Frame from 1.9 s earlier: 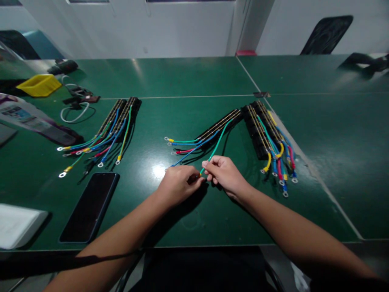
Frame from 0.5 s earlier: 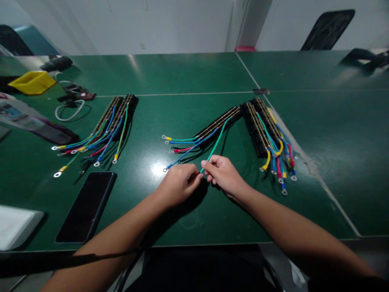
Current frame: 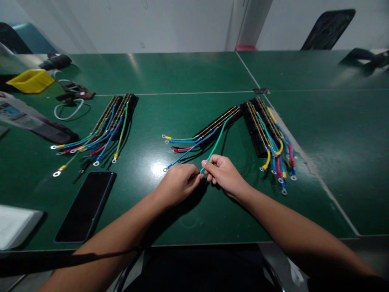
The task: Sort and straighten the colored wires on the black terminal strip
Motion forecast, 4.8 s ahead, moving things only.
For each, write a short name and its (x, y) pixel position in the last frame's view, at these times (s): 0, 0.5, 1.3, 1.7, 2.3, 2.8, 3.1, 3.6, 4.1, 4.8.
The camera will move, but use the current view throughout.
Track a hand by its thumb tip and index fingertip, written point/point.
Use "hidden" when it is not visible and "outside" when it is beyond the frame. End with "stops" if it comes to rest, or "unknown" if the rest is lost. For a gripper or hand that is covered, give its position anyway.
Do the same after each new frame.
left hand: (202, 176)/(197, 180) (201, 175)/(196, 180) (201, 174)/(195, 181) (200, 174)/(194, 182) (200, 174)/(195, 182) (201, 175)/(195, 181) (201, 175)/(195, 182) (201, 175)/(196, 182) (202, 175)/(197, 181) (209, 175)/(207, 180)

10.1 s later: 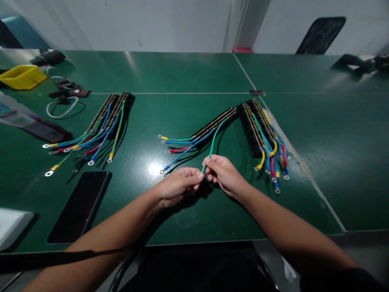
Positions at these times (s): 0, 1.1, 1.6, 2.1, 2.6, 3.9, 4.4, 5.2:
left hand: (206, 175)/(199, 185) (207, 181)/(202, 177) (204, 184)/(207, 181) (205, 181)/(208, 180) (207, 180)/(205, 180) (207, 180)/(203, 180) (207, 178)/(203, 180) (205, 170)/(200, 177)
right hand: (203, 158)/(204, 166) (200, 163)/(204, 171) (199, 165)/(204, 175) (199, 166)/(205, 177) (198, 166)/(203, 177) (198, 170)/(206, 177) (199, 169)/(208, 177) (199, 171)/(204, 178)

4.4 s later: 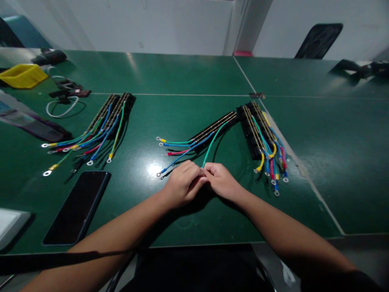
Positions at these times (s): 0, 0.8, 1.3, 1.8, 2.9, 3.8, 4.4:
left hand: (207, 180)/(203, 182) (205, 171)/(200, 178) (205, 171)/(199, 178) (207, 180)/(197, 183) (201, 183)/(200, 186) stops
right hand: (199, 171)/(207, 179) (199, 173)/(203, 180) (198, 173)/(206, 180) (197, 170)/(204, 178) (201, 164)/(206, 174) stops

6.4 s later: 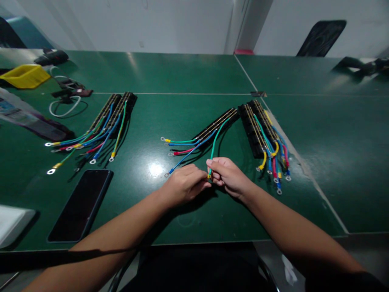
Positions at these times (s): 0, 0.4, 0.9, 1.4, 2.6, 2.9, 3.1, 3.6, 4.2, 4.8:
left hand: (208, 185)/(209, 181) (208, 185)/(210, 176) (209, 183)/(208, 181) (210, 176)/(206, 178) (210, 186)/(201, 193) (209, 187)/(204, 190) (209, 187)/(204, 191) (208, 186)/(205, 189) (211, 188)/(208, 191) (204, 183)/(210, 179)
right hand: (205, 161)/(213, 172) (203, 162)/(210, 172) (200, 166)/(207, 176) (200, 168)/(208, 177) (201, 166)/(208, 174) stops

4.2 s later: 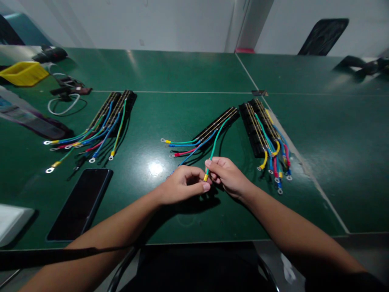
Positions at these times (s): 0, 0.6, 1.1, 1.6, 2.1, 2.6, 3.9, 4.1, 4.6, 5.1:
left hand: (212, 187)/(208, 190) (205, 182)/(211, 178) (208, 182)/(209, 180) (211, 179)/(207, 179) (212, 184)/(206, 183) (209, 185)/(201, 188) (208, 174)/(207, 182) (209, 175)/(201, 182) stops

